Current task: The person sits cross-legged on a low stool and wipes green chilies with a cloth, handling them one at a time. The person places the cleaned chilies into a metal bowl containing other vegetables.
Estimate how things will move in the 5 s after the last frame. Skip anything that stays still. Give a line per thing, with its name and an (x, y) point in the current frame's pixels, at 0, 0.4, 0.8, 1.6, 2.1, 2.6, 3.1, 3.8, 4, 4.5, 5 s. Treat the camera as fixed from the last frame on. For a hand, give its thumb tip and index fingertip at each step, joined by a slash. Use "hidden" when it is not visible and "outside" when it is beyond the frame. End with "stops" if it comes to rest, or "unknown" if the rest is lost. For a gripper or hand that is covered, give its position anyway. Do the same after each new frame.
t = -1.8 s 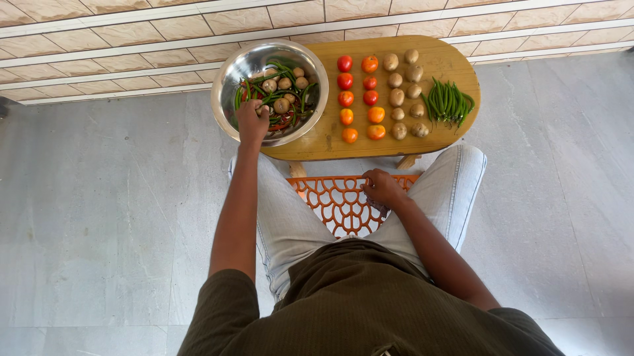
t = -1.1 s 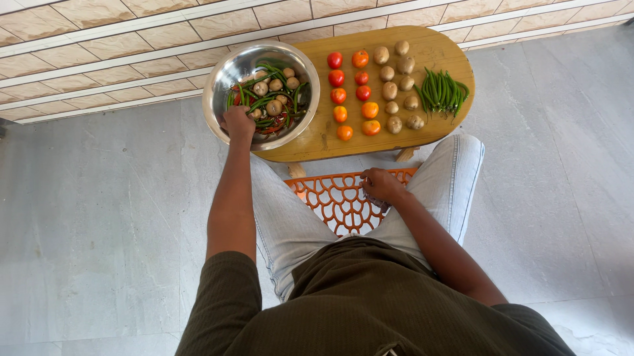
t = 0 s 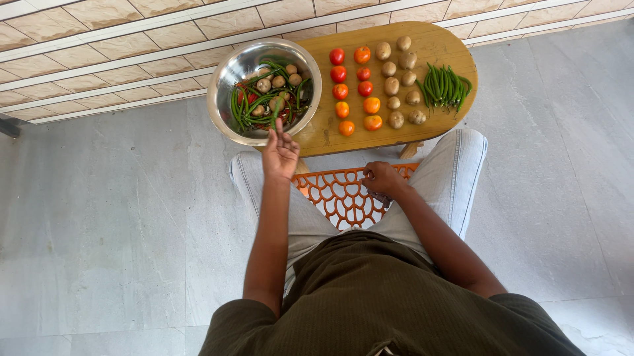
green chili: (275, 113) (341, 149) (336, 145) (349, 152) (351, 153) (355, 154) (352, 153) (357, 158) (353, 159) (355, 154) (346, 155)
purple patterned cloth: (378, 197) (355, 181) (367, 172) (359, 178) (360, 177) (361, 177) (361, 177) (363, 175) (360, 174) (357, 172) (365, 171)
left hand: (272, 130)/(276, 122) (328, 162)/(332, 166) (334, 165)/(333, 163) (352, 172)/(355, 176) (353, 176)/(358, 175) (352, 173)/(357, 181) (352, 174)/(356, 182) (356, 179)/(356, 181) (356, 178)/(355, 182) (350, 176)/(348, 178) (349, 171)/(348, 174)
right hand: (364, 181)/(367, 174) (357, 162)/(356, 167) (368, 155)/(364, 157) (355, 165)/(350, 161) (356, 164)/(351, 159) (356, 165)/(352, 158) (357, 164)/(353, 158) (358, 164)/(357, 158) (356, 165)/(354, 160) (352, 168)/(352, 165) (362, 160)/(360, 158)

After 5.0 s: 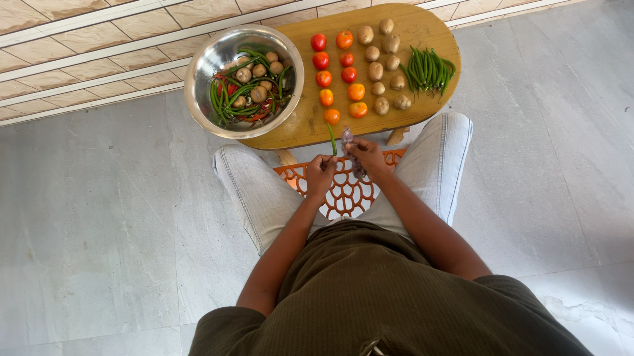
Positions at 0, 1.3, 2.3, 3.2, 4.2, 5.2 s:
green chili: (333, 140) (331, 143) (347, 149) (340, 144) stops

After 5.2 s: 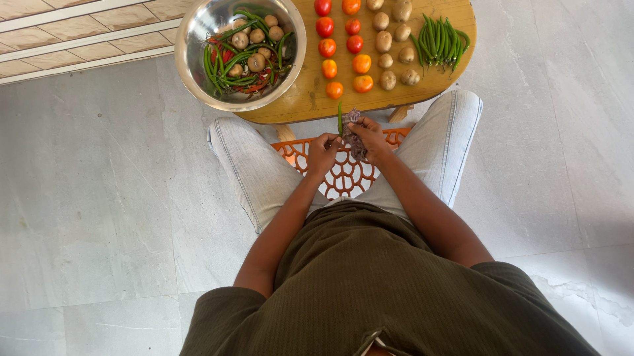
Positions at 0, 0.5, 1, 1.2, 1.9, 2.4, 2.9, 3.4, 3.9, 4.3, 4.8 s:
purple patterned cloth: (354, 136) (350, 146) (348, 146) (352, 145) (352, 145) (354, 144) (352, 142) (351, 147) stops

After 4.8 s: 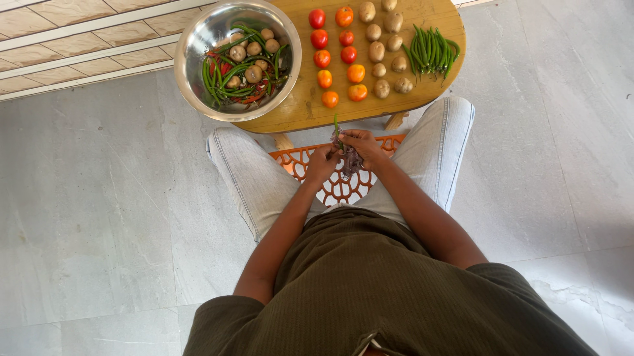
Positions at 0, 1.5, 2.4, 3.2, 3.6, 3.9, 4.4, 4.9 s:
purple patterned cloth: (349, 157) (349, 148) (353, 142) (345, 152) stops
right hand: (342, 135)/(338, 137) (344, 130)/(340, 132) (354, 123)/(349, 127) (344, 132)/(341, 133) (341, 136)/(338, 136) (343, 134)/(340, 134) (340, 137)/(340, 137) (344, 131)/(338, 136)

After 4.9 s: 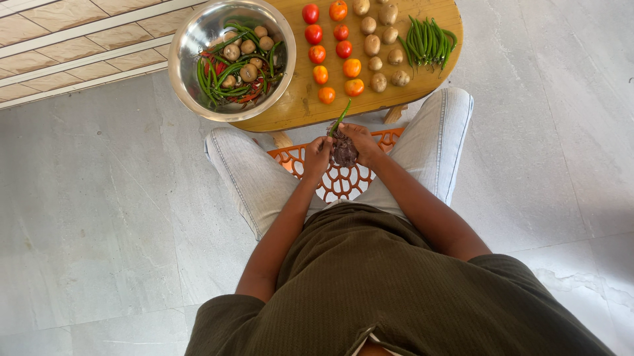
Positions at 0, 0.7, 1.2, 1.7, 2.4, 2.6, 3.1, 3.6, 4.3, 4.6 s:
green chili: (339, 119) (340, 120) (343, 122) (344, 128) (344, 128) (346, 129) (344, 132) (348, 130) (343, 127) (343, 123)
purple patterned cloth: (343, 148) (344, 152) (345, 148) (350, 137) (352, 136) (356, 131) (352, 135) (354, 132) (347, 134) (346, 139)
right hand: (342, 126)/(336, 131) (338, 131)/(334, 131) (341, 128)/(338, 128) (351, 118)/(347, 117) (350, 118)/(348, 117) (357, 112)/(353, 114) (356, 116)/(351, 116) (368, 109)/(357, 113) (352, 113)/(346, 116) (346, 118)/(342, 120)

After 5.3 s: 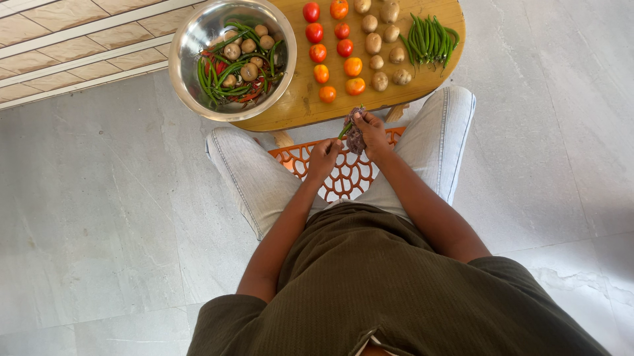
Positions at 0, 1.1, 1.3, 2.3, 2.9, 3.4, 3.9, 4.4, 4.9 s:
purple patterned cloth: (355, 133) (346, 145) (346, 145) (348, 136) (349, 148) stops
right hand: (355, 114)/(350, 117) (340, 129)/(340, 131) (339, 131)/(339, 131) (348, 120)/(344, 126) (343, 125)/(341, 130) (348, 122)/(345, 128) (349, 120)/(346, 128) (343, 126)/(342, 133) (344, 126)/(343, 130)

